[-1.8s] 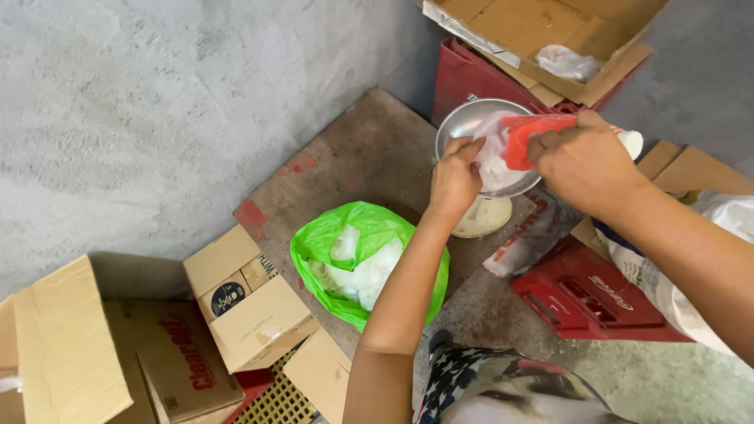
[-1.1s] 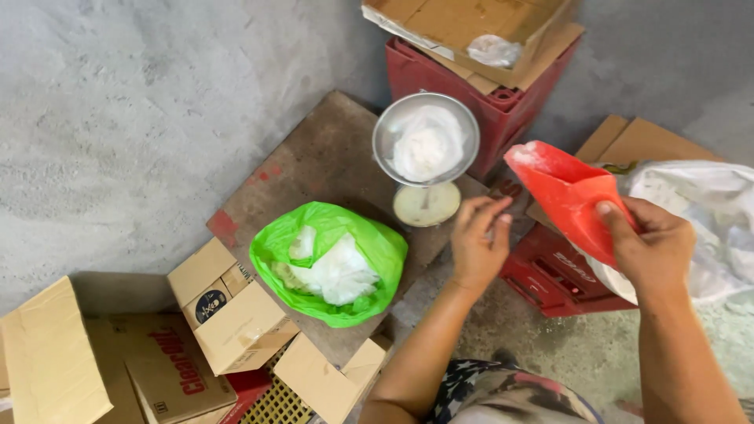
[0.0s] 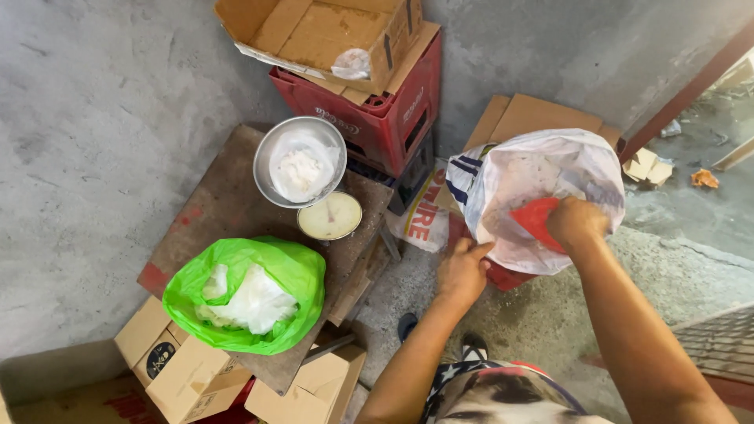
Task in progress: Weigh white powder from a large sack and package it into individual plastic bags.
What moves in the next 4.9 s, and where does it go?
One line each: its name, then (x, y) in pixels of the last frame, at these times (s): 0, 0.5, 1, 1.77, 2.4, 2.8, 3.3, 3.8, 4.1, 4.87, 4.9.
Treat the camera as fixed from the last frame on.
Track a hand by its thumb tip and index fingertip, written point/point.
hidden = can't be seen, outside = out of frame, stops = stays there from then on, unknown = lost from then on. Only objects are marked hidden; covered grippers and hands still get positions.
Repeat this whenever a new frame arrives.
red plastic scoop: (538, 220) (526, 222) (507, 224) (529, 229) (470, 219) (324, 178) (349, 181) (502, 212) (549, 228) (513, 234) (513, 234)
left hand: (486, 264)/(492, 244) (481, 255)/(484, 252) (477, 252)/(482, 248) (481, 255)/(487, 249) (372, 236)/(370, 229) (288, 215)/(266, 195) (300, 227)/(291, 211) (436, 250)/(434, 232) (472, 263)/(469, 243) (360, 251)/(351, 235) (350, 247)/(340, 232)
right hand: (556, 213)/(566, 213) (537, 223)/(550, 227) (523, 222)/(539, 224) (546, 228)/(556, 225) (503, 228)/(507, 211) (329, 188)/(335, 177) (358, 186)/(365, 173) (527, 222)/(536, 217) (574, 235)/(588, 229) (494, 202)/(495, 182) (479, 199)/(480, 179)

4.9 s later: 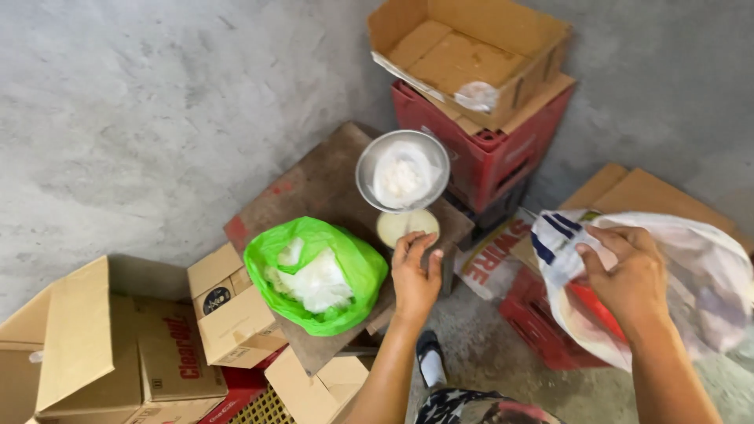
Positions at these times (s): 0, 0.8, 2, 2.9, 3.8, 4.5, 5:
small clear plastic bag of white powder: (403, 174) (399, 162) (425, 150) (425, 171) (424, 176) (423, 170) (422, 178)
left hand: (437, 252)/(434, 235) (352, 168)/(350, 165) (426, 179)/(402, 145) (428, 156)/(432, 162) (410, 149)/(413, 152) stops
right hand: (582, 249)/(589, 229) (429, 123)/(417, 126) (405, 135)/(401, 133) (427, 142)/(414, 136) (424, 152)/(423, 155) (418, 143)/(416, 144) (425, 153)/(430, 154)

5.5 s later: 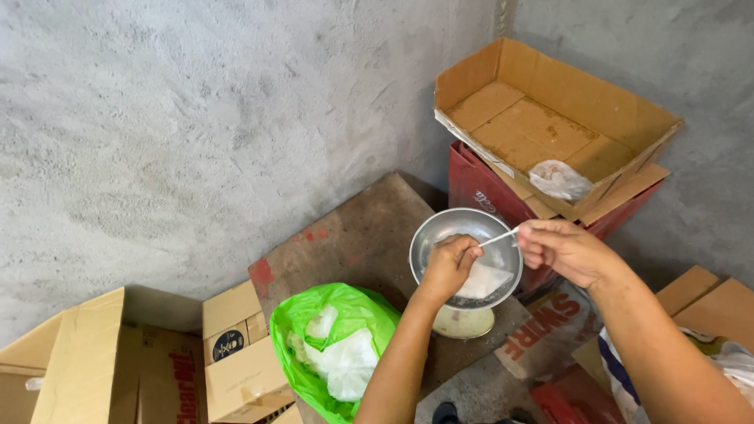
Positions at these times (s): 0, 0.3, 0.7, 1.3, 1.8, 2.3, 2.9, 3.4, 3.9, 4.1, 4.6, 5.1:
small clear plastic bag of white powder: (482, 274) (502, 252) (499, 274) (467, 263) (472, 269) (471, 270) (465, 268) (468, 269) (470, 262) (459, 260) (458, 256) (394, 324)
left hand: (481, 249)/(479, 248) (494, 243)/(497, 235) (481, 241)/(483, 236) (463, 235)/(467, 234) (466, 244)/(467, 241) (466, 245)/(464, 245) (460, 246)/(463, 248) (458, 239)/(458, 243) (455, 265)/(456, 255) (442, 268)/(434, 252) (445, 278)/(443, 275) (353, 348)/(346, 345)
right hand: (519, 237)/(518, 251) (507, 313)/(510, 326) (500, 229)/(492, 233) (479, 239)/(478, 209) (478, 251)/(477, 245) (472, 253)/(471, 247) (470, 253)/(474, 245) (466, 248)/(467, 245) (483, 242)/(485, 238) (493, 245)/(488, 228) (481, 243)/(476, 235) (425, 289)/(421, 284)

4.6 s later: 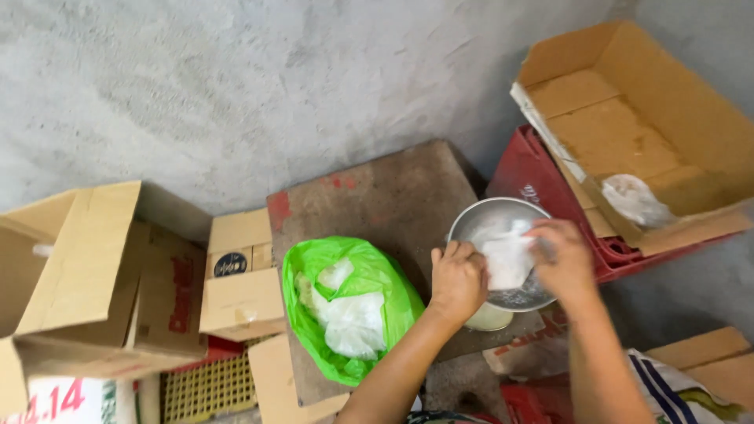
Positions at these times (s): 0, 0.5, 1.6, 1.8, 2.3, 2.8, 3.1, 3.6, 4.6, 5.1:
small clear plastic bag of white powder: (504, 256) (426, 306) outside outside outside outside outside (48, 260) (79, 270) (79, 270)
left hand: (484, 273)/(482, 271) (383, 322)/(378, 317) outside outside outside outside outside (35, 267)/(36, 260) outside/(1, 239) outside
right hand: (531, 249)/(529, 240) (459, 279)/(456, 273) outside outside outside outside outside (21, 261)/(28, 256) outside outside

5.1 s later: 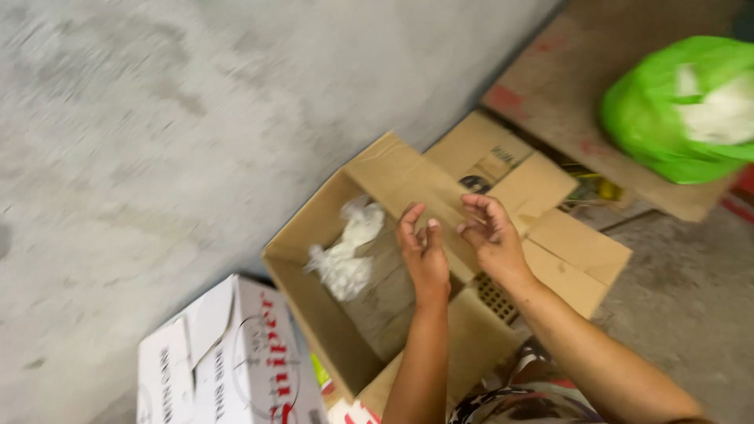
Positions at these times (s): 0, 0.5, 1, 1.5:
left hand: (433, 223)/(423, 207) (650, 199)/(644, 177) outside outside
right hand: (463, 229)/(466, 201) (665, 214)/(681, 184) outside outside

